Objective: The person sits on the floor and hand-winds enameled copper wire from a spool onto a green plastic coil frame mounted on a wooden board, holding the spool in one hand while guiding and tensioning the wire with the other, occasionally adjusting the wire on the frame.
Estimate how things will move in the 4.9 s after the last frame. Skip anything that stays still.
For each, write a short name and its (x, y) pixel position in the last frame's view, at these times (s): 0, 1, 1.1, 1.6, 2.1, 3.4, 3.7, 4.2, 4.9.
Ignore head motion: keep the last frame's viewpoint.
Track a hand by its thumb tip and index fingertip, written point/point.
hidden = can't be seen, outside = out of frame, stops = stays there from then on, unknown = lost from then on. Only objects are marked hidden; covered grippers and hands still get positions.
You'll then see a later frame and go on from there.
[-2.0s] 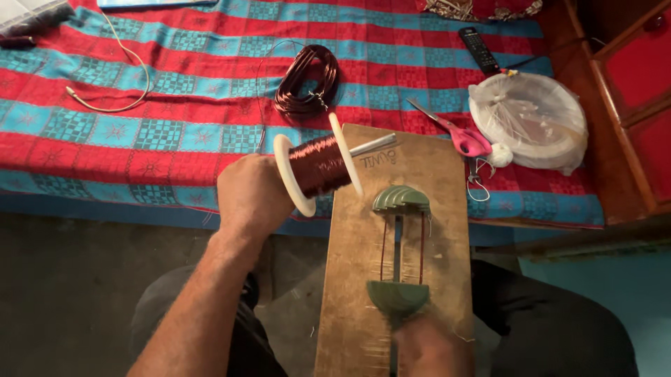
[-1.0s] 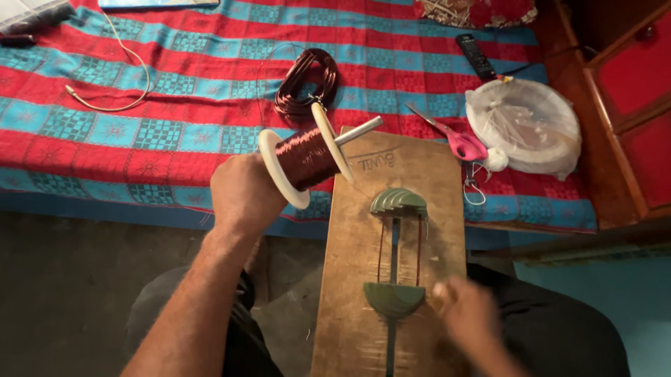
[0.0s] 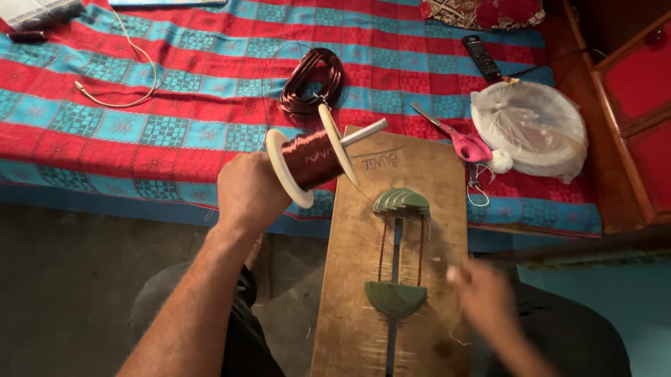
white spool of copper wire on a metal rod: (311, 159) (309, 148) (305, 144) (320, 165) (317, 161) (320, 167) (317, 160) (309, 153) (309, 149)
left hand: (303, 182)/(284, 175) (305, 171)/(284, 165) (302, 166)/(280, 162) (307, 183)/(286, 176) (306, 182)/(289, 173) (301, 188)/(285, 173) (309, 180)/(288, 174) (303, 180)/(283, 164) (307, 173)/(284, 162)
right hand: (447, 269)/(453, 266) (447, 244)/(451, 250) (424, 201)/(432, 204) (362, 335)/(367, 327) (397, 186)/(406, 182) (356, 313)/(351, 300) (428, 308)/(430, 308) (364, 258)/(361, 251) (401, 185)/(409, 183)

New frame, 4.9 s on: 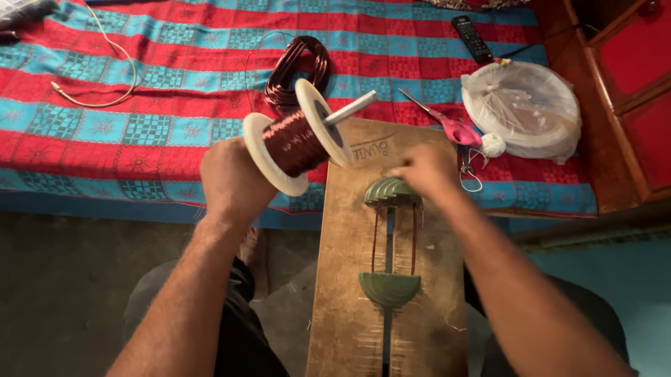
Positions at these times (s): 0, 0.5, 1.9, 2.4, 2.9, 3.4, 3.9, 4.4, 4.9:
white spool of copper wire on a metal rod: (297, 141) (308, 159) (295, 134) (307, 152) (289, 130) (306, 146) (292, 134) (305, 144) (272, 120)
left hand: (295, 166)/(272, 155) (292, 183)/(274, 172) (293, 157)/(270, 148) (296, 177)/(272, 170) (291, 157)/(266, 149) (296, 172)/(275, 165) (293, 163)/(266, 155) (299, 173)/(275, 163) (279, 147)/(253, 144)
right hand: (394, 174)/(402, 172) (380, 320)/(384, 314) (386, 176)/(392, 171) (403, 307)/(413, 308) (366, 192)/(367, 186) (425, 294)/(428, 293) (365, 211)/(361, 205) (440, 278)/(444, 281) (360, 238)/(357, 236)

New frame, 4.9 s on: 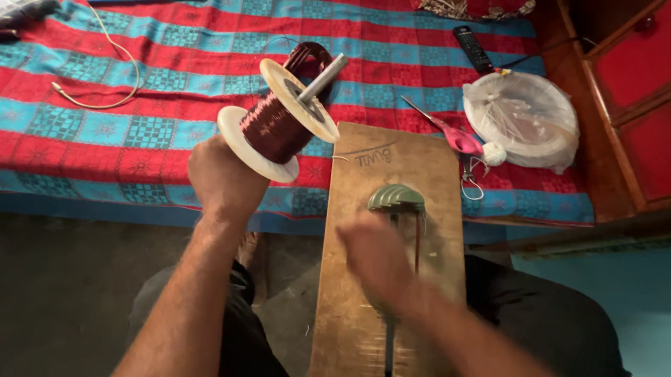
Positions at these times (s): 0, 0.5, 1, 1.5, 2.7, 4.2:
white spool of copper wire on a metal rod: (277, 126) (307, 149) (309, 156) (296, 144) (306, 149) (304, 164)
left hand: (284, 153)/(257, 149) (302, 175)/(280, 161) (296, 181)/(276, 169) (295, 175)/(270, 167) (300, 177)/(275, 168) (286, 182)/(271, 163)
right hand: (361, 244)/(359, 242) (442, 260)/(451, 265) (356, 265)/(357, 262) (414, 327)/(416, 320) (446, 254)/(452, 258) (361, 298)/(358, 295)

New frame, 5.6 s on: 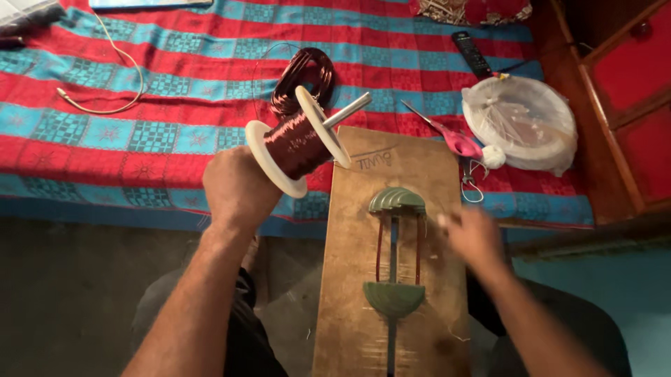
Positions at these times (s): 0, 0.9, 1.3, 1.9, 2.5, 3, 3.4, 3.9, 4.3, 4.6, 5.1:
white spool of copper wire on a metal rod: (297, 146) (304, 153) (289, 142) (299, 147) (310, 162) (285, 135) (306, 156) (290, 135) (309, 165) (308, 155) (304, 159)
left hand: (293, 169)/(270, 166) (297, 179)/(276, 173) (289, 170)/(266, 156) (294, 175)/(271, 168) (299, 184)/(278, 172) (284, 159)/(261, 154) (300, 186)/(275, 171) (287, 158)/(268, 154) (289, 183)/(271, 175) (298, 178)/(278, 171) (287, 182)/(271, 169)
right hand: (436, 221)/(446, 220) (446, 256)/(448, 256) (362, 218)/(361, 219) (439, 236)/(445, 237) (366, 329)/(370, 323) (396, 185)/(403, 181) (360, 333)/(363, 318) (402, 185)/(411, 185) (363, 328)/(362, 318) (443, 266)/(447, 270) (360, 273)/(357, 268)

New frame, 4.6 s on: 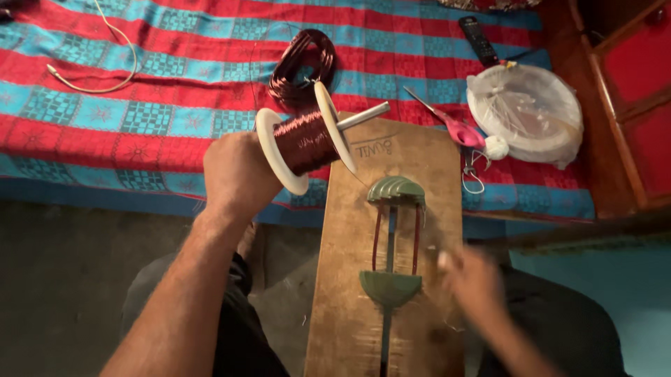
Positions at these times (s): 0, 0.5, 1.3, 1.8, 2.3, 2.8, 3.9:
white spool of copper wire on a metal rod: (306, 141) (302, 145) (278, 117) (294, 129) (290, 124) (307, 139) (300, 133)
left hand: (295, 165)/(275, 157) (284, 169)/(268, 155) (282, 142)/(255, 139) (289, 158)/(264, 152) (291, 155)/(266, 137) (300, 164)/(278, 153) (294, 159)/(269, 154)
right hand: (440, 257)/(444, 262) (356, 262)/(354, 257) (373, 199)/(372, 200) (433, 277)/(440, 285) (359, 244)/(357, 239) (437, 251)/(439, 253) (423, 194)/(433, 195)

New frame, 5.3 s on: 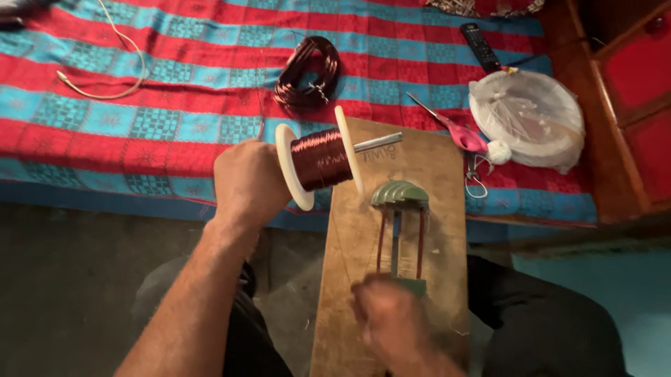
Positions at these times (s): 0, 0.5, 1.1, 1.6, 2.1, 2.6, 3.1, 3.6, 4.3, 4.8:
white spool of copper wire on a metal rod: (320, 159) (303, 138) (312, 150) (299, 131) (309, 145) (294, 131) (306, 139) (298, 144) (295, 129) (310, 145)
left hand: (297, 177)/(287, 159) (298, 163)/(273, 155) (298, 171)/(281, 162) (294, 156)/(269, 152) (299, 173)/(279, 163) (292, 163)/(268, 152) (298, 165)/(276, 159) (290, 169)/(268, 152) (291, 153)/(270, 143) (300, 170)/(280, 163)
right hand: (366, 308)/(364, 301) (418, 191)/(431, 190) (396, 316)/(401, 308) (377, 194)/(380, 191) (427, 295)/(431, 300) (366, 227)/(363, 224) (439, 251)/(443, 250) (359, 280)/(357, 273) (385, 184)/(389, 176) (416, 311)/(422, 309)

